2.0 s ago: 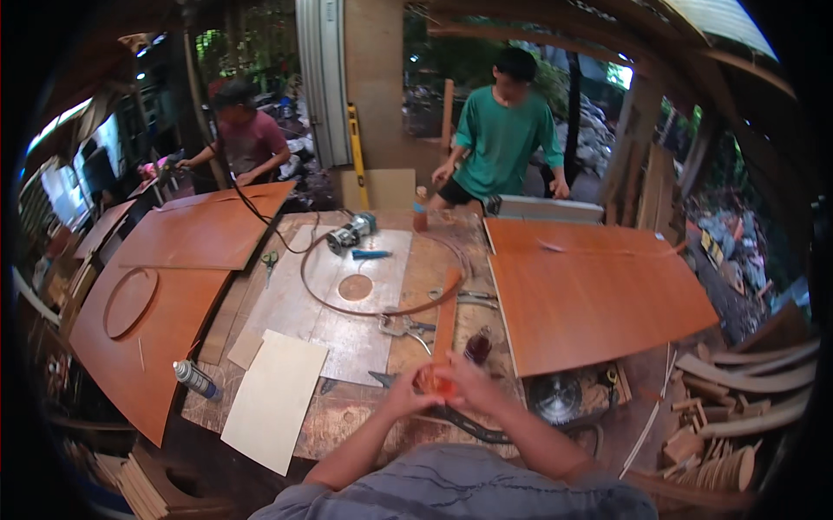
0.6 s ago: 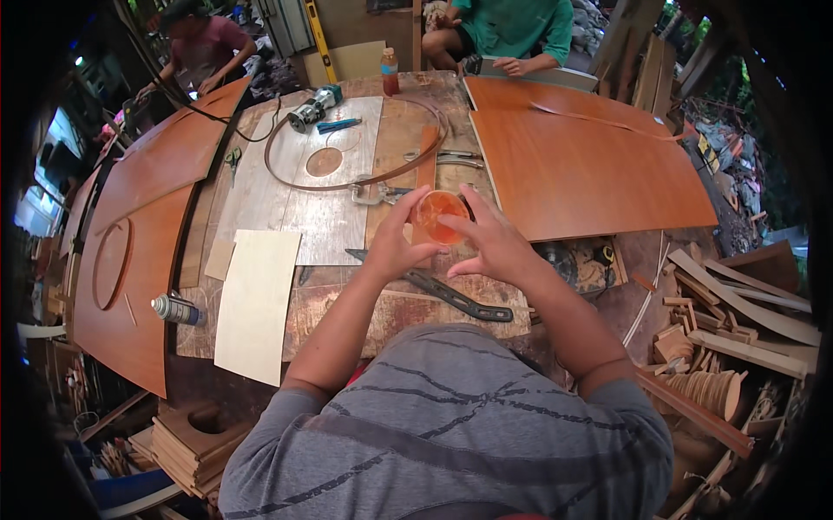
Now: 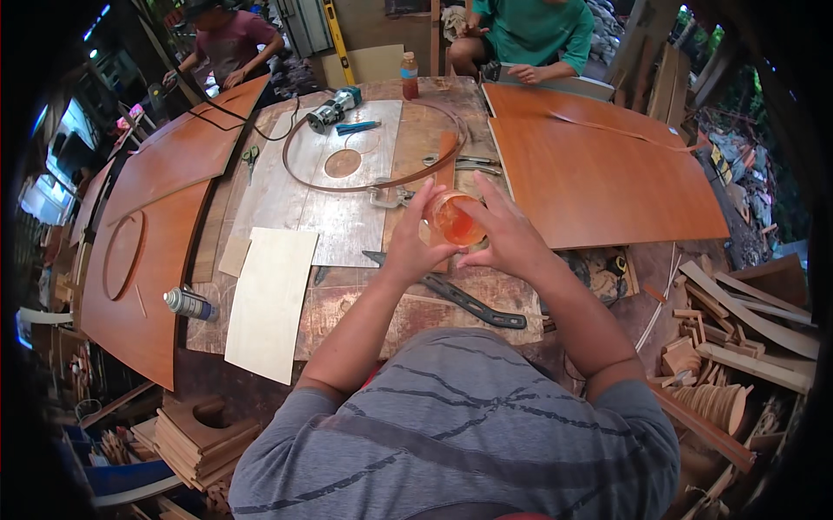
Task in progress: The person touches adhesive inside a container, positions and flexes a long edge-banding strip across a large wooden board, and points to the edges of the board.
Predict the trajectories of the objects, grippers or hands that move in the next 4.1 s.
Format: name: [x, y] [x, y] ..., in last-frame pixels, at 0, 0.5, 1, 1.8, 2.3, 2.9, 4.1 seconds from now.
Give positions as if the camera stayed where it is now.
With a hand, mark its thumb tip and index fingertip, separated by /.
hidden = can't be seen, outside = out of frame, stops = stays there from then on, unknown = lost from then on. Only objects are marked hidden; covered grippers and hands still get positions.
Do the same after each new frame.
small round container of orange adhesive: [456, 220] [456, 218] [456, 221] [457, 262] [419, 302] stops
left hand: [464, 247]/[431, 177] [465, 246]/[426, 175] [466, 249]/[424, 176] [460, 286]/[431, 225] [422, 321]/[403, 267] stops
right hand: [462, 260]/[460, 202] [471, 259]/[471, 199] [487, 253]/[484, 203] [491, 279]/[483, 212] [518, 273]/[541, 243] [530, 260]/[548, 254] [498, 257]/[530, 255]

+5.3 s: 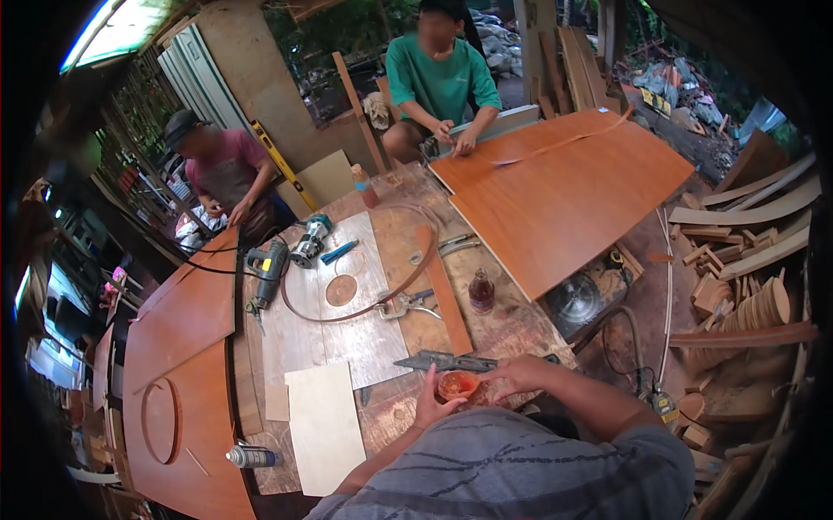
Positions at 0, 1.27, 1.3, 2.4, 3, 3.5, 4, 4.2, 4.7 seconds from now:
right hand: [496, 398]/[483, 374] [526, 308]/[541, 290] [526, 308]/[540, 290] [532, 304]/[544, 287] [517, 319]/[527, 298] stops

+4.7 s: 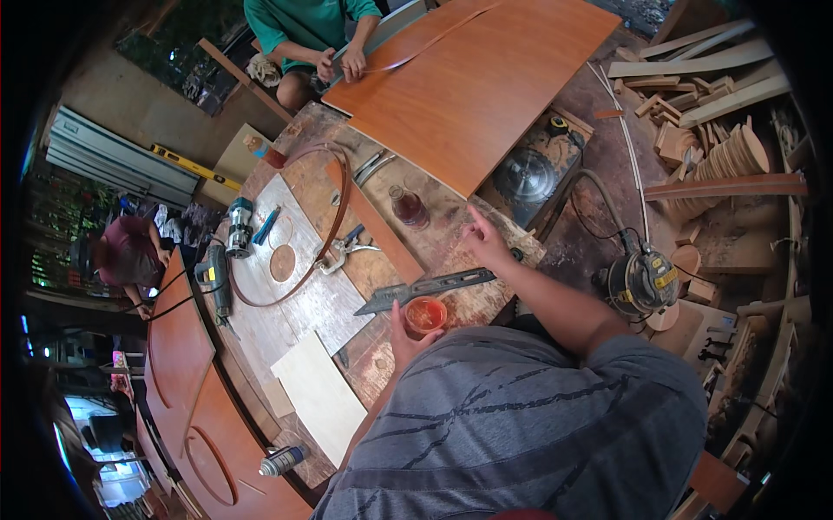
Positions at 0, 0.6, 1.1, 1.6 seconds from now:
right hand: [465, 231]/[470, 204] [468, 214]/[479, 186] [485, 194]/[495, 171] [484, 199]/[495, 173]

